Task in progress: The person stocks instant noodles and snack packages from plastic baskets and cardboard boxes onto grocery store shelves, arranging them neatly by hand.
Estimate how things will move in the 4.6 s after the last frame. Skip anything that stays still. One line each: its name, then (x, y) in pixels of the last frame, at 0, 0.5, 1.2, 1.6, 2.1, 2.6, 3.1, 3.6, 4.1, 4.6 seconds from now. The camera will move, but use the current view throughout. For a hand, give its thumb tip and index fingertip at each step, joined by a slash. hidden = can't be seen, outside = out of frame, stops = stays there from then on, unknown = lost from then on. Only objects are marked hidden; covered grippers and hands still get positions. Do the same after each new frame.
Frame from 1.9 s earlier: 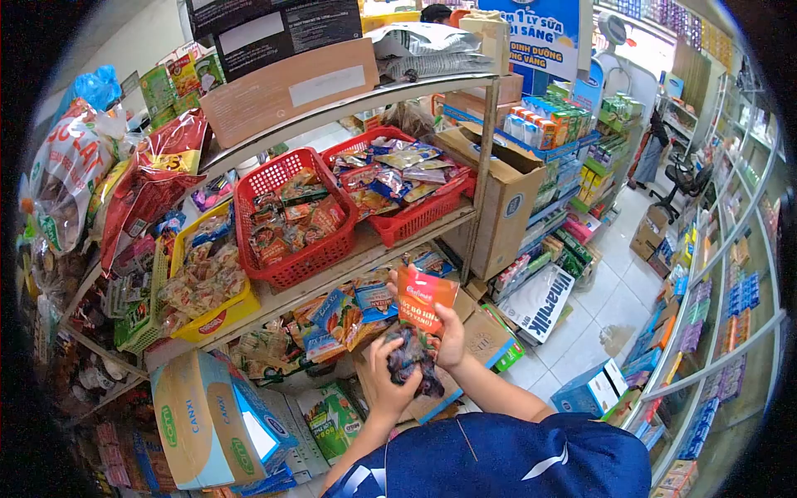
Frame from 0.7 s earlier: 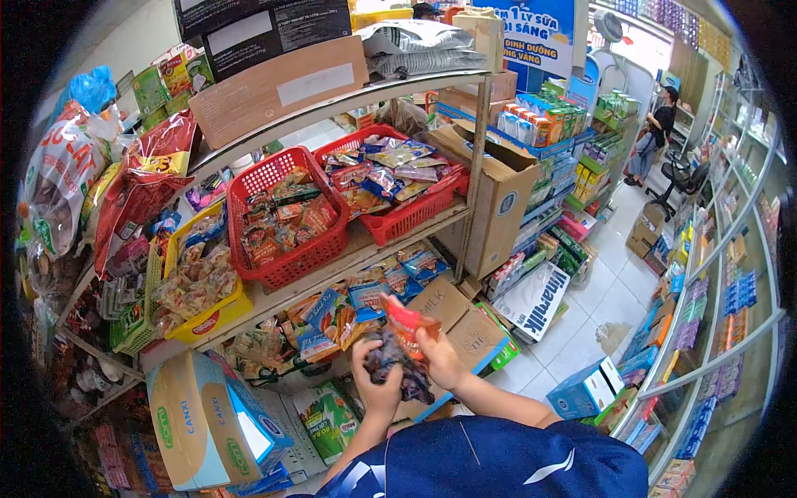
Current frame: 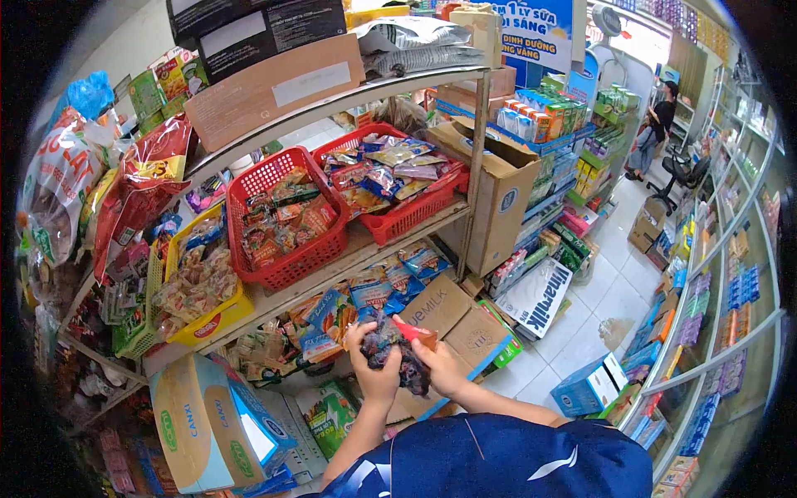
dark patterned cleaning cloth: (394, 352) (402, 351) (405, 389) (421, 355) (425, 360) (408, 377) (392, 390) (320, 468) (320, 448) (432, 314)
red-orange sauce packet: (416, 334) (423, 332) (419, 341) (422, 344) (438, 337) (410, 333) (370, 342) (240, 239) hidden hidden
left hand: (394, 347)/(371, 328) (407, 354)/(382, 332) (425, 357)/(415, 341) (434, 340)/(425, 328) (427, 339)/(419, 326) (402, 351)/(395, 345) (389, 384)/(380, 373) (298, 464)/(294, 462) (297, 447)/(288, 443) (295, 284)/(291, 271)
right hand: (413, 339)/(396, 326) (426, 331)/(404, 319) (425, 320)/(434, 289) (434, 355)/(415, 342) (464, 338)/(436, 335) (426, 333)/(403, 333) (383, 337)/(375, 338) (243, 240)/(243, 223) (288, 414)/(256, 400) (429, 319)/(424, 290)

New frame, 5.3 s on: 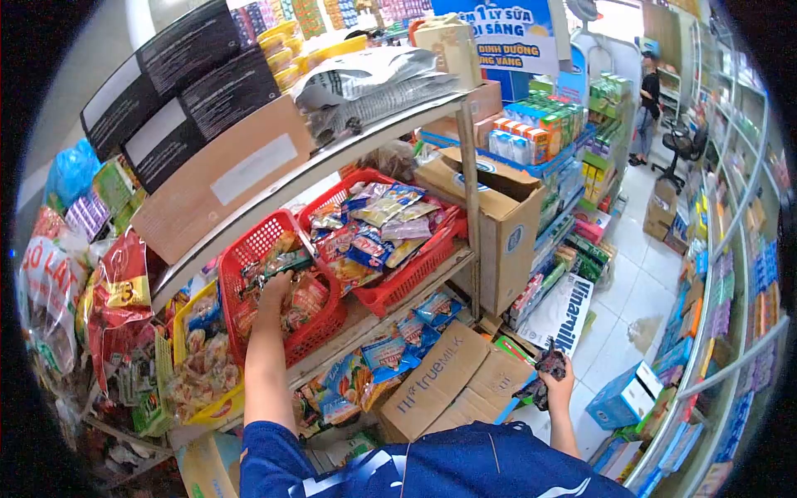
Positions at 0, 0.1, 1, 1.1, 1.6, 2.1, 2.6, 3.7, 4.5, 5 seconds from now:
dark patterned cleaning cloth: (544, 373) (543, 372) (476, 366) (458, 369) (340, 437) (356, 434) (449, 412) (473, 419) (508, 421) (476, 415)
orange seasoning packet: hidden hidden (297, 364) (290, 373) (323, 409) (353, 402) (433, 397) (454, 391) (480, 394) (464, 390)
left hand: (291, 284)/(288, 274) (288, 284)/(288, 278) (287, 374)/(288, 359) (282, 385)/(284, 368) (294, 436)/(322, 402) (326, 417)/(351, 395) (417, 405)/(440, 387) (429, 401)/(454, 379) (476, 411)/(441, 375) (438, 393)/(470, 377)
right hand: (542, 373)/(554, 352) (540, 371)/(552, 349) (470, 374)/(473, 339) (455, 379)/(452, 341) (344, 466)/(332, 438) (367, 442)/(349, 425) (437, 423)/(441, 401) (463, 431)/(474, 405) (488, 420)/(501, 397) (465, 426)/(471, 396)

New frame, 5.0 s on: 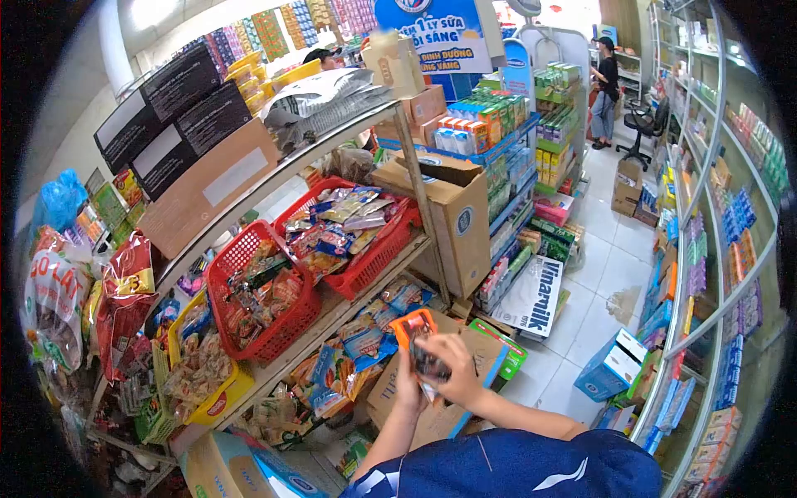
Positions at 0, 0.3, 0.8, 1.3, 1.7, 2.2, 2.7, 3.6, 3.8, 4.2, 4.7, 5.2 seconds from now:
dark patterned cleaning cloth: (430, 361) (443, 330) (452, 333) (422, 381) (416, 400) (399, 412) (440, 397) (356, 423) (334, 451) outside outside outside
orange seasoning packet: (420, 345) (429, 361) (440, 350) (417, 349) (399, 363) (339, 374) (233, 307) hidden hidden hidden hidden hidden
teal-green seasoning packet: (268, 271) (268, 271) (268, 271) (268, 271) (268, 271) (268, 271) (268, 271) (268, 271) (268, 271) (268, 271) (261, 272) (246, 247)
left hand: (396, 347)/(426, 334) (406, 349)/(431, 335) (416, 336)/(448, 326) (389, 347)/(422, 337) (369, 357)/(401, 343) (303, 363)/(333, 344) (225, 295)/(227, 289) (393, 424)/(364, 402) (344, 455)/(318, 442) outside outside outside
right hand: (423, 375)/(420, 341) (432, 341)/(435, 309) (441, 343)/(444, 310) (414, 394)/(401, 369) (415, 405)/(399, 389) (401, 418)/(382, 405) (431, 397)/(427, 380) (361, 431)/(349, 397) (339, 440)/(320, 421) (262, 297)/(257, 289) (266, 279)/(267, 269) (255, 268)/(252, 252)

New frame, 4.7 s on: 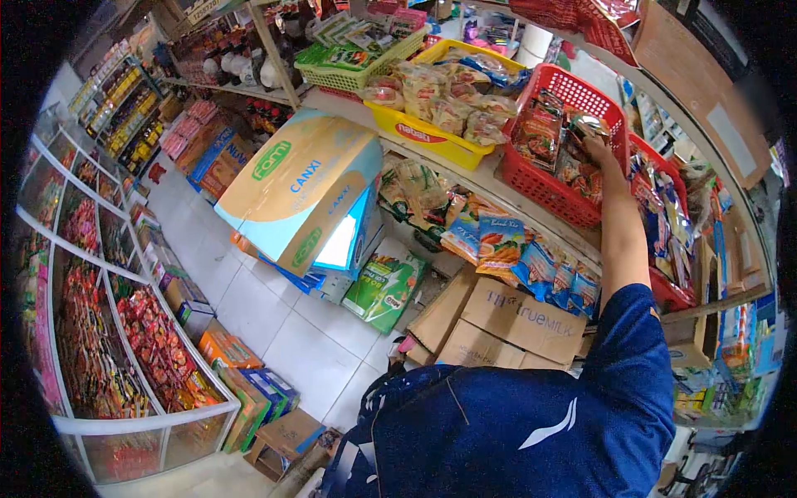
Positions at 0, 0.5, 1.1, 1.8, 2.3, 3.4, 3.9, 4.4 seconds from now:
dark patterned cleaning cloth: (331, 394) (331, 411) (377, 331) (519, 317) (503, 320) (492, 339) (519, 382) (544, 357)
teal-green seasoning packet: (583, 134) (608, 114) (596, 260) (540, 301) (522, 310) (572, 340) (504, 356) (473, 284)
left hand: (325, 421)/(321, 414) (326, 429)/(317, 422) (377, 317)/(370, 303) (532, 316)/(522, 278) (518, 313)/(508, 286) (477, 340)/(491, 325) (497, 331)/(509, 333) (475, 274)/(480, 266)
right hand: (579, 144)/(585, 138) (592, 131)/(604, 122) (598, 281)/(612, 264) (542, 320)/(521, 299) (529, 315)/(524, 299) (590, 348)/(600, 326) (532, 362)/(547, 339) (547, 357)/(568, 342)

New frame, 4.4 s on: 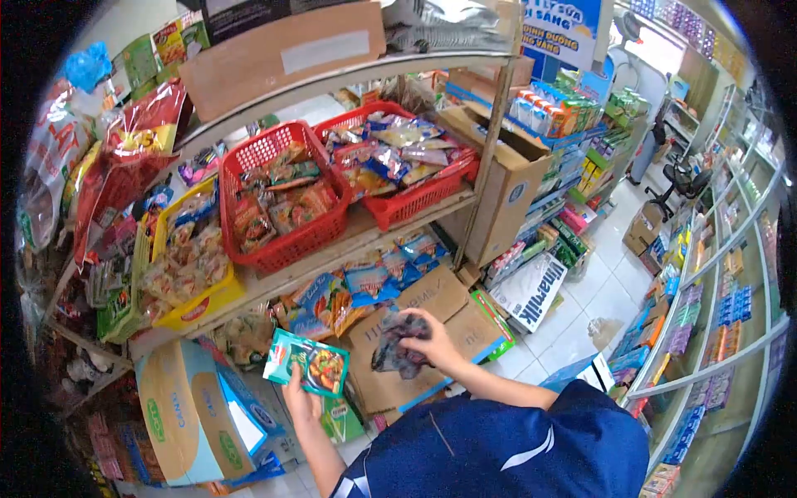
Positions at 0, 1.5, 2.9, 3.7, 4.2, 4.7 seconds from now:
dark patterned cleaning cloth: (400, 344) (490, 321) outside (188, 453) (150, 362) (139, 376)
teal-green seasoning packet: (306, 364) (281, 162) hidden hidden hidden hidden
left hand: (297, 359)/(298, 348) (254, 157)/(263, 149) outside outside (164, 473)/(155, 474) (174, 475)/(164, 470)
right hand: (401, 342)/(401, 315) (489, 315)/(495, 299) outside (195, 451)/(180, 455) (154, 367)/(143, 358) (140, 384)/(137, 375)

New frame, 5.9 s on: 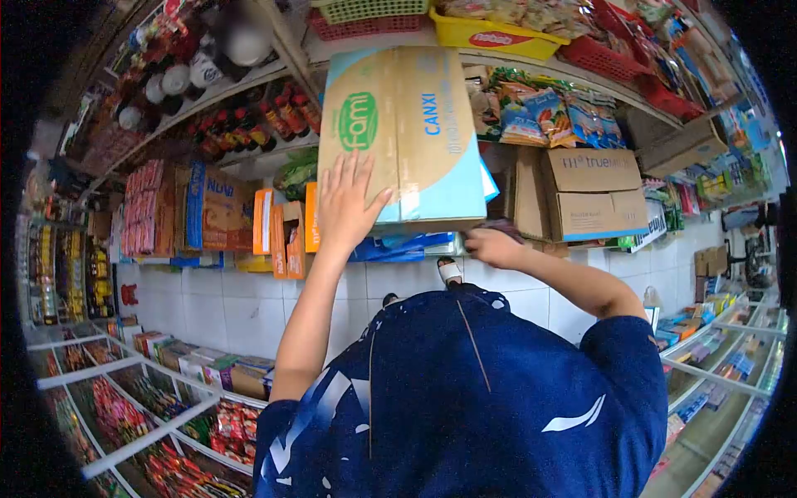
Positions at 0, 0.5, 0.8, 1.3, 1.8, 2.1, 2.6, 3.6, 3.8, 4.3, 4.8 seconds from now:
dark patterned cleaning cloth: (496, 230) (476, 165) (476, 120) (464, 118) (520, 210) (340, 161) (304, 193) (316, 104) (326, 95) (326, 119) (346, 186)
left hand: (388, 190)/(369, 155) (387, 189)/(372, 153) (387, 190)/(371, 156) (388, 182)/(372, 154) (363, 204)/(355, 168) (381, 218)/(317, 155) (297, 187)/(289, 167) (330, 88)/(331, 77) (332, 107)/(331, 95) (325, 114)/(320, 110) (365, 166)/(356, 154)
right hand: (480, 255)/(475, 250) (479, 168)/(478, 156) (476, 121)/(476, 107) (459, 119)/(461, 111) (517, 206)/(515, 192) (337, 170)/(345, 125) (331, 185)/(332, 155) (336, 177)/(339, 147) stops

